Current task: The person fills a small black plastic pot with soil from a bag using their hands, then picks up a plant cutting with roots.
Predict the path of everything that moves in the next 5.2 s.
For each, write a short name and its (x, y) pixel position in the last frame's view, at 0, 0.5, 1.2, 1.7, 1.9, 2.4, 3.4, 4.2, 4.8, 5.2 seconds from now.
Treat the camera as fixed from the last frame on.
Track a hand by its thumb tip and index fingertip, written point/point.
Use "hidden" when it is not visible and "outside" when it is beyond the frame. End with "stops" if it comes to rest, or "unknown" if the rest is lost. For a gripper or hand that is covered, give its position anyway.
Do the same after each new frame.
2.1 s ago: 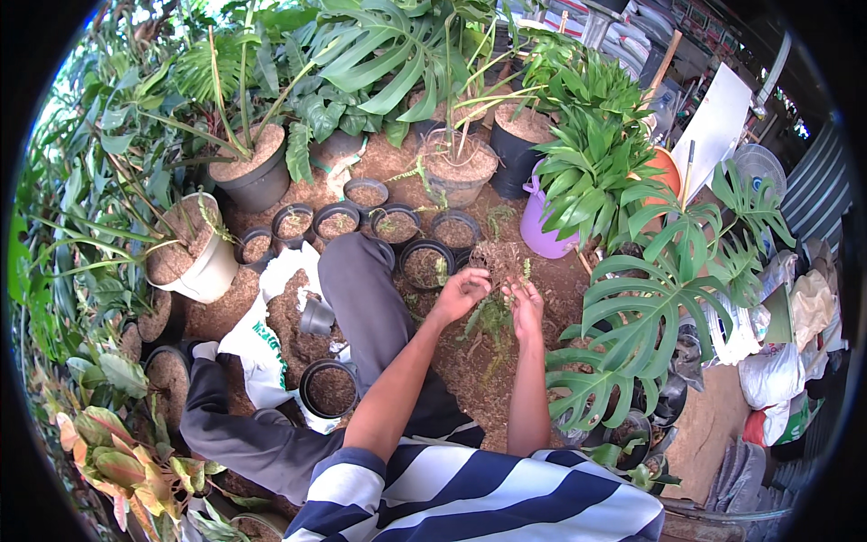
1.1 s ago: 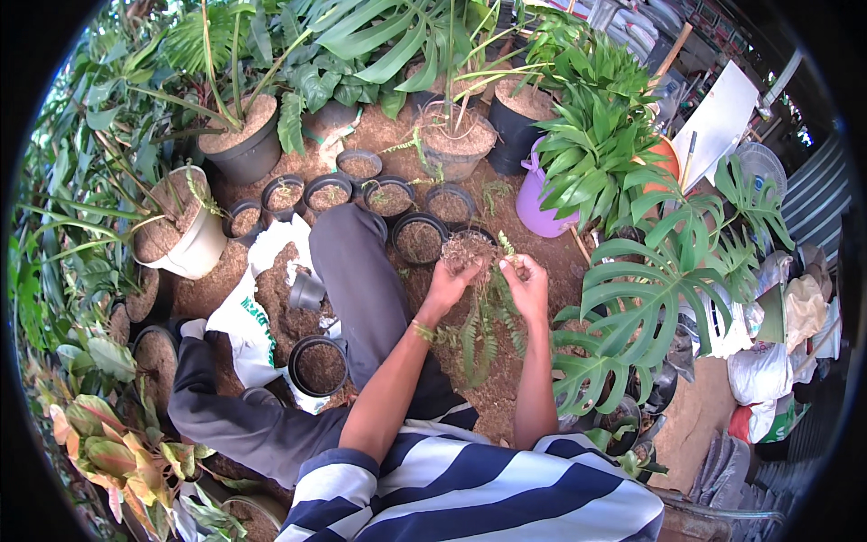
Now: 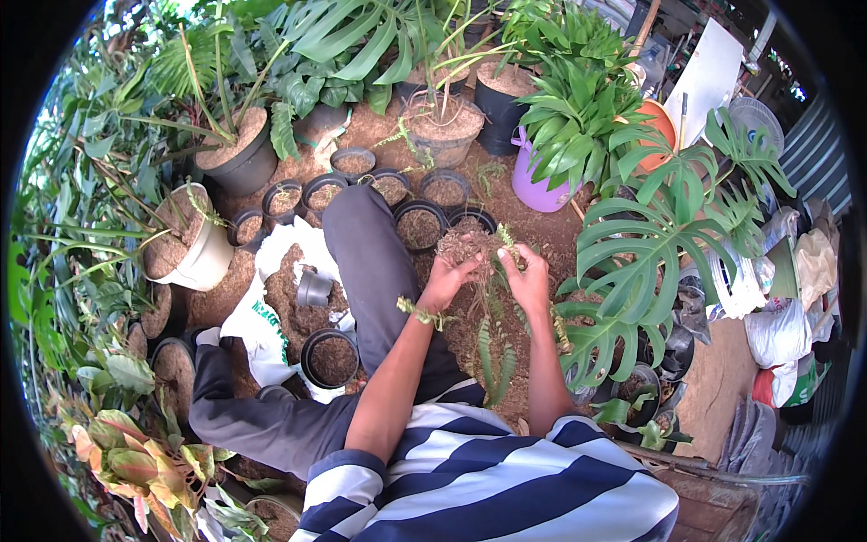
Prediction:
left hand: (480, 257)/(473, 236) (478, 257)/(469, 238) (478, 263)/(472, 236) (480, 256)/(476, 245) (471, 249)/(472, 243) (476, 252)/(480, 245) (486, 260)/(487, 249) (482, 265)/(479, 246) (484, 260)/(478, 247) (480, 261)/(473, 263)

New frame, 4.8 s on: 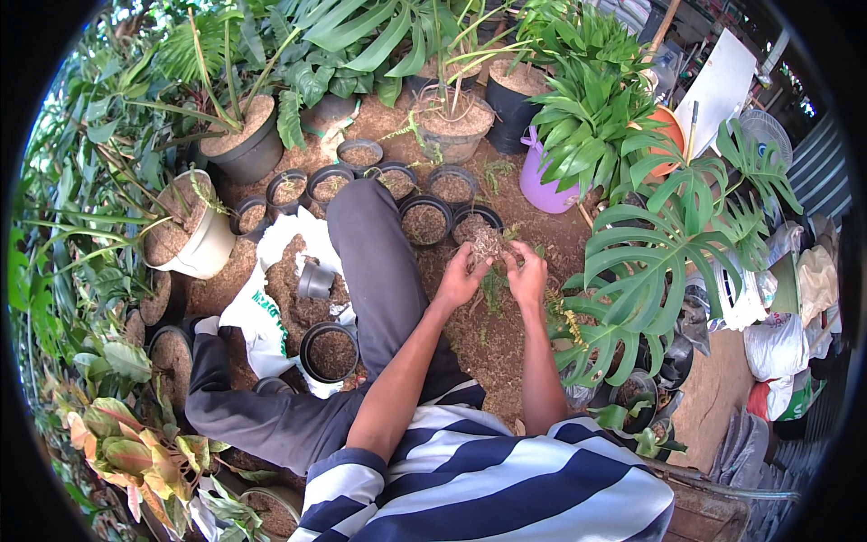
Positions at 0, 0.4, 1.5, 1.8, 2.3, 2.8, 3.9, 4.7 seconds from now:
right hand: (509, 255)/(513, 244) (509, 257)/(510, 250) (499, 240)/(501, 234) (495, 248)/(498, 237) (494, 246)/(498, 242) (490, 256)/(494, 257) (488, 273)/(498, 270) (502, 253)/(506, 250)

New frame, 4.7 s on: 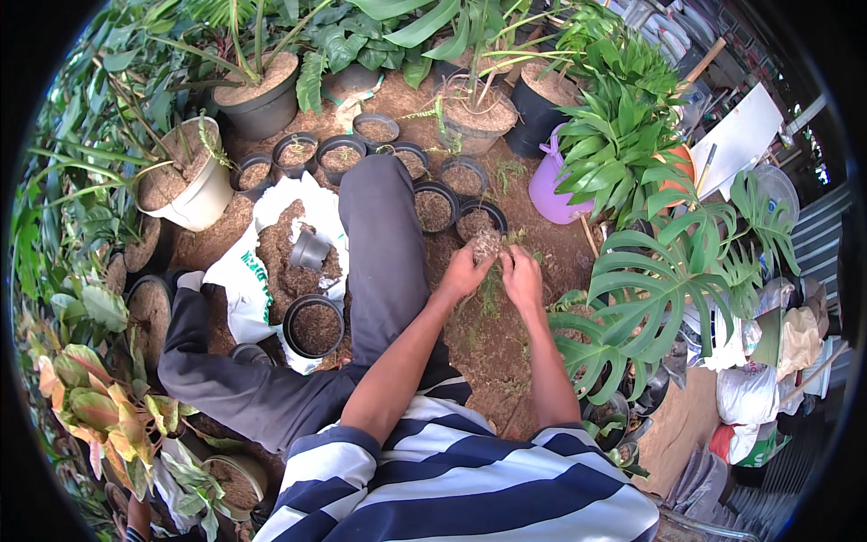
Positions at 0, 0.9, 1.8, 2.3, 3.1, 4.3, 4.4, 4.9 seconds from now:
fern clump with soil-covered roots: (486, 249) (492, 240) (486, 232) (487, 240) (481, 232) (483, 243) stops
left hand: (493, 256)/(489, 247) (489, 254)/(481, 248) (494, 238)/(480, 221) (490, 249)/(472, 232) (484, 239)/(472, 228) (481, 247)/(475, 236) stops
right hand: (506, 253)/(511, 251) (500, 242)/(506, 234) (503, 234)/(504, 225) (498, 245)/(504, 237) (492, 233)/(493, 227) (493, 248)/(495, 241) (491, 248)/(494, 240) (492, 245)/(491, 231)

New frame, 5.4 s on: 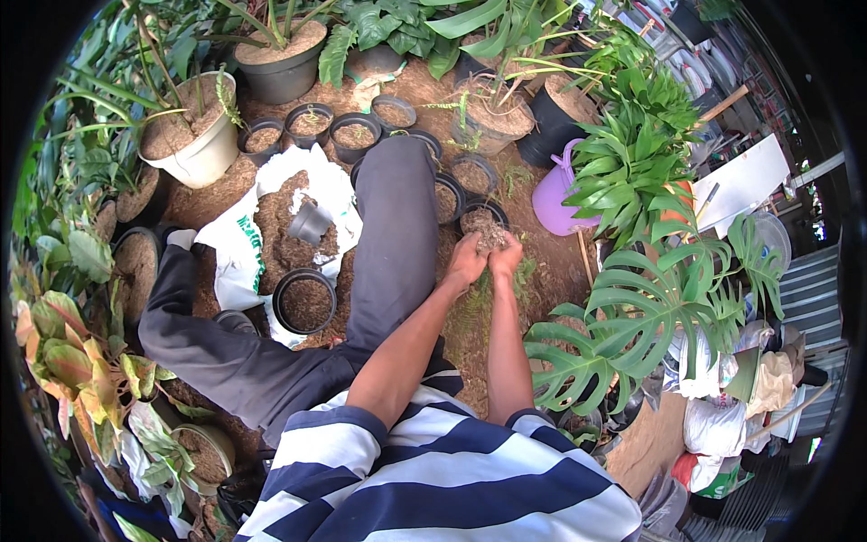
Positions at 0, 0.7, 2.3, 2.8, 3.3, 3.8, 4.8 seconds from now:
right hand: (494, 245)/(495, 230) (481, 234)/(482, 221) (488, 236)/(489, 233) (488, 231)/(490, 228) (497, 242)/(503, 233) (506, 244)/(514, 230) (494, 247)/(497, 253)

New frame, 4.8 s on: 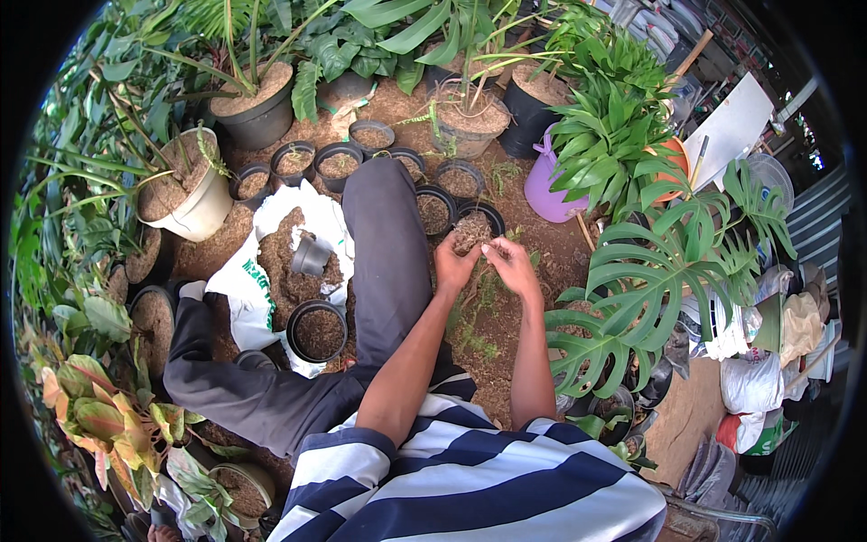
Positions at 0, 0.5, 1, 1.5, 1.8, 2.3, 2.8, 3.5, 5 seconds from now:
fern clump with soil-covered roots: (473, 237) (473, 237) (474, 237) (478, 240) (480, 244) (484, 250) (492, 252) (484, 247) (477, 233)
right hand: (486, 247)/(491, 253) (475, 247)/(483, 256) (475, 253)/(487, 266) (477, 255)/(484, 269) (476, 259)/(487, 269) (484, 264)/(496, 277) (502, 252)/(497, 266) (491, 255)/(489, 274) (507, 269)/(502, 277)

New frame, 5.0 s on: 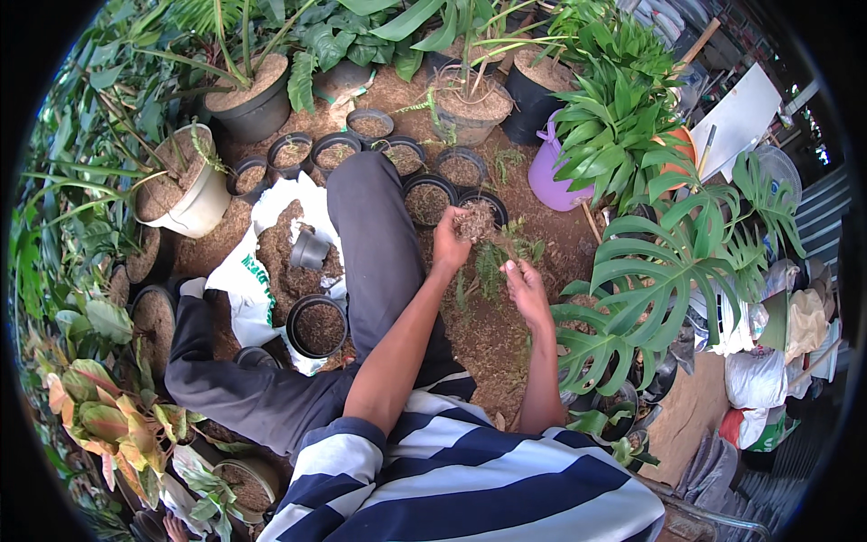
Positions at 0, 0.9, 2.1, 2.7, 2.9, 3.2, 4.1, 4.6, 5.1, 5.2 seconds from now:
fern clump with soil-covered roots: (478, 226) (480, 226) (483, 230) (491, 237) (490, 237) (484, 241) (492, 249) (479, 245) (482, 237) (483, 233)
left hand: (475, 235)/(470, 215) (481, 236)/(479, 222) (474, 237)/(475, 221) (477, 243)/(485, 224) (478, 242)/(484, 225) (484, 242)/(481, 227) (482, 248)/(483, 239) (460, 243)/(468, 229) (469, 237)/(474, 225) (472, 232)/(476, 219)
right hand: (509, 263)/(503, 272) (533, 254)/(502, 260) (507, 247)/(496, 254) (510, 244)/(511, 267) (512, 240)/(513, 266) (494, 254)/(494, 278) (527, 250)/(514, 258) (508, 271)/(500, 295) (524, 280)/(516, 301) (528, 282)/(516, 299)

